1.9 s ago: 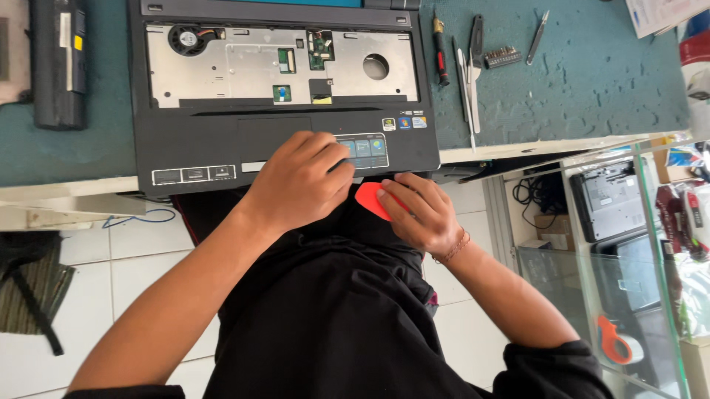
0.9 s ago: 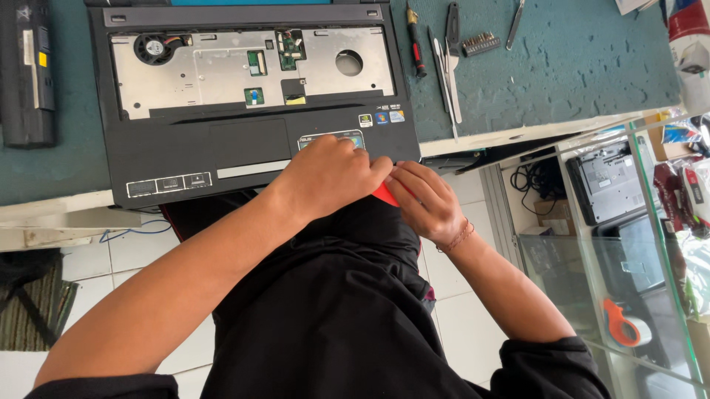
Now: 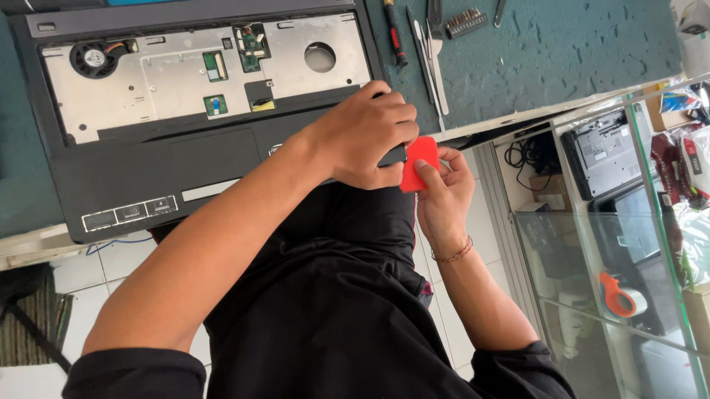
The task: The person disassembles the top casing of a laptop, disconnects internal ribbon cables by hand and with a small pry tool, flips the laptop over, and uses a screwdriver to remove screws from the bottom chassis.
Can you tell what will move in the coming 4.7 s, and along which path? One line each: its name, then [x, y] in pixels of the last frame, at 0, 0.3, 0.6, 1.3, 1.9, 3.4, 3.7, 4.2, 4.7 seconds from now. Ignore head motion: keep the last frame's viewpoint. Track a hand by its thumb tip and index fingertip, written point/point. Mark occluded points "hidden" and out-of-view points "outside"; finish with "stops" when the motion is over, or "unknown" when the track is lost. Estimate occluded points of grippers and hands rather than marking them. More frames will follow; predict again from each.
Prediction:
black ASUS laptop: [220, 100] [219, 101] [221, 98] [224, 90] [231, 84] [216, 99] [214, 99] [217, 85] [209, 80]
red plastic pry tool: [419, 164] [422, 162] [423, 161] [421, 138] [422, 132] [326, 199] [302, 206] [292, 204] [291, 207]
left hand: [400, 168]/[394, 148] [402, 158]/[396, 147] [405, 155]/[397, 144] [418, 128]/[404, 120] [416, 102]/[403, 106] [425, 109]/[397, 104] [413, 137]/[398, 102] [313, 136]/[297, 98] [222, 201]/[203, 140]
right hand: [423, 162]/[431, 155] [425, 160]/[436, 156] [423, 156]/[435, 155] [415, 133]/[421, 120] [420, 126]/[415, 115] [332, 187]/[348, 196] [299, 193]/[317, 203] [296, 191]/[313, 200] [288, 194]/[279, 211]

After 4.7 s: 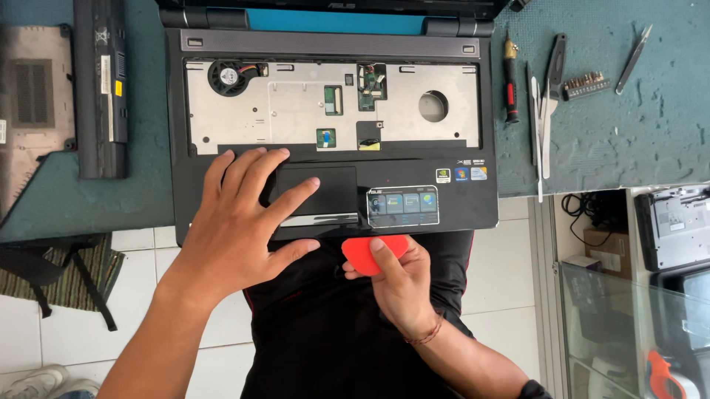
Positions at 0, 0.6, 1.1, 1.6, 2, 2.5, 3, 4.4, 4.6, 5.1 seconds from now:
red plastic pry tool: [374, 253] [374, 256] [369, 258] [358, 258] [353, 257] [353, 258] [340, 258] [439, 281] [554, 206] [570, 132]
left hand: [316, 240]/[314, 181] [316, 246]/[319, 172] [317, 245]/[319, 173] [319, 245]/[319, 172] [320, 245]/[318, 172] [305, 241]/[315, 173] [302, 241]/[312, 174] [299, 240]/[324, 178] [279, 243]/[291, 192] [244, 235]/[245, 219]
right hand: [375, 240]/[360, 252] [374, 243]/[360, 253] [366, 242]/[352, 254] [353, 240]/[339, 262] [347, 240]/[334, 257] [349, 239]/[337, 255] [334, 238]/[325, 258] [427, 270]/[441, 278] [533, 200]/[548, 204] [580, 126]/[614, 105]

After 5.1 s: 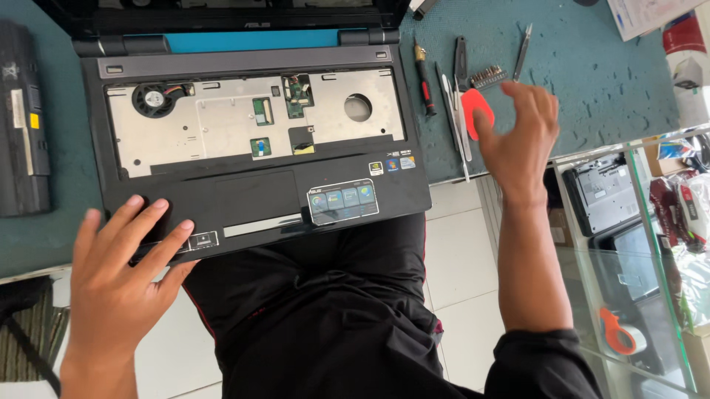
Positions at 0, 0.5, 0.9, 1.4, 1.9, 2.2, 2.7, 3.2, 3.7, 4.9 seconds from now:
black ASUS laptop: [257, 135] [263, 130] [270, 127] [265, 131] [249, 115] [242, 92] [247, 67] [251, 65] [256, 83] [252, 87]
left hand: [190, 250]/[186, 233] [184, 248]/[193, 229] [184, 254]/[188, 234] [169, 267]/[166, 239] [75, 187]/[50, 158] [62, 184]/outside [101, 113]/[94, 89] [101, 113]/[97, 101] [114, 172]/[101, 158] [123, 183]/[112, 179]
right hand: [481, 109]/[502, 88] [426, 192]/[411, 179] [455, 180]/[425, 166] [457, 174]/[459, 152] [471, 115]/[490, 80] [460, 91]/[471, 54] [399, 77]/[394, 51] [394, 75]/[399, 52] [418, 98]/[425, 85] [409, 112]/[419, 112]

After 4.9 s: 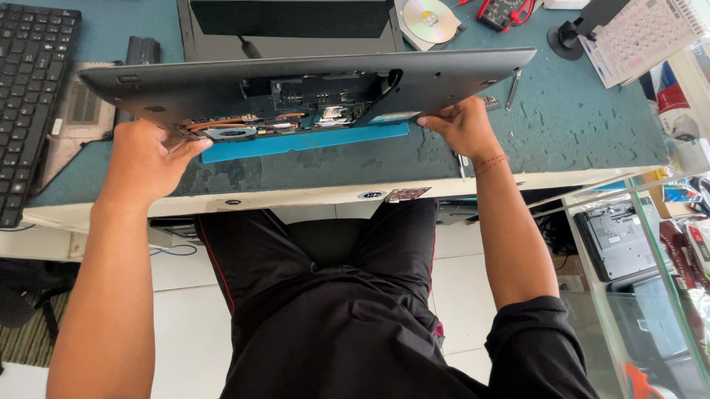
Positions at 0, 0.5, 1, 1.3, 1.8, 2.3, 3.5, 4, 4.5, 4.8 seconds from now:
black ASUS laptop: [305, 89] [311, 118] [306, 108] [304, 102] [310, 94] [307, 121] [302, 26] [323, 176] [335, 234] [327, 219]
left hand: [206, 144]/[199, 141] [205, 151]/[207, 133] [183, 105]/[184, 100] [183, 107]/[183, 98] [199, 97]/[176, 85] [171, 71]/[162, 52] outside [69, 42]/[99, 16] [155, 260]/[128, 247] [159, 239]/[128, 229]
right hand: [419, 122]/[428, 123] [427, 126]/[424, 108] [425, 123]/[423, 103] [460, 93]/[444, 95] [413, 74]/[428, 86] [426, 70]/[424, 71] outside [556, 76]/[562, 52] [530, 201]/[527, 178] [512, 234]/[510, 228]

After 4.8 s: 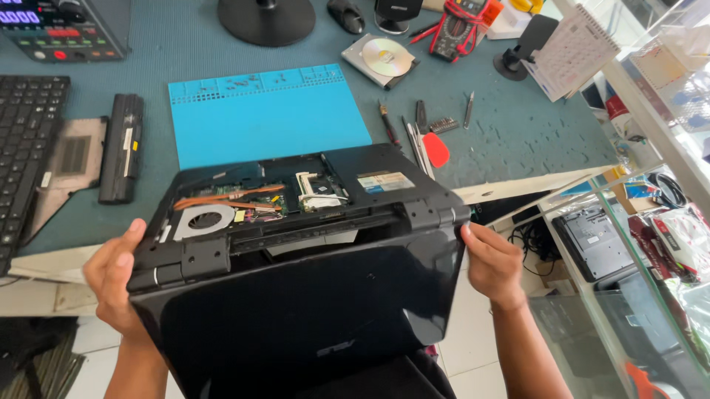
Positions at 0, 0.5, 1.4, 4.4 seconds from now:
black ASUS laptop: [300, 238] [288, 217] [291, 187] [269, 196]
left hand: [152, 268]/[126, 259] [171, 278]/[140, 278] [178, 275]/[188, 262] [227, 246]/[233, 225]
right hand: [470, 238]/[464, 232] [441, 241]/[437, 219] [417, 205]/[420, 187] [405, 108]/[415, 72]

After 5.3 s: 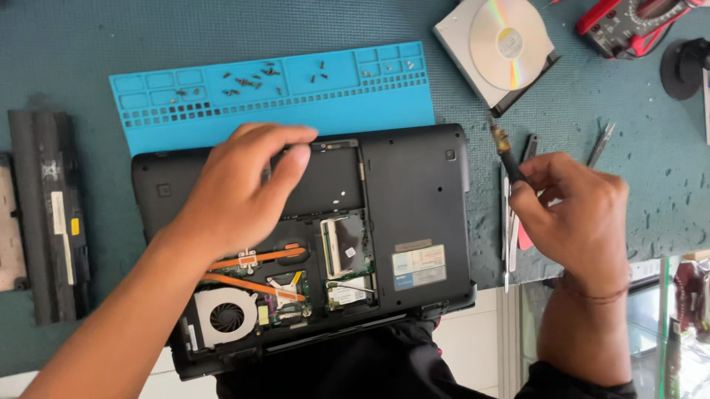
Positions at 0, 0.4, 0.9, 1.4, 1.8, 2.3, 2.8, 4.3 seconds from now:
black ASUS laptop: [311, 244] [296, 248] [284, 245] [295, 249] [296, 250] [294, 250] [289, 244] [286, 238]
black and red screwdriver: [511, 166] [382, 116] [360, 110] [344, 121] [333, 135] [323, 138] [323, 134] [310, 134]
left hand: [302, 150]/[318, 136] [305, 127]/[328, 136] [281, 125]/[334, 142] [290, 156]/[326, 129] [286, 158]/[329, 129] [294, 158]/[329, 132] [285, 131]/[325, 124] [277, 118]/[323, 127]
right hand: [516, 185]/[519, 175] [384, 115]/[386, 107] [356, 106]/[361, 96] [332, 123]/[342, 109] [328, 140]/[335, 124] [337, 155]/[323, 133] [320, 146]/[319, 123] [326, 133]/[305, 121]

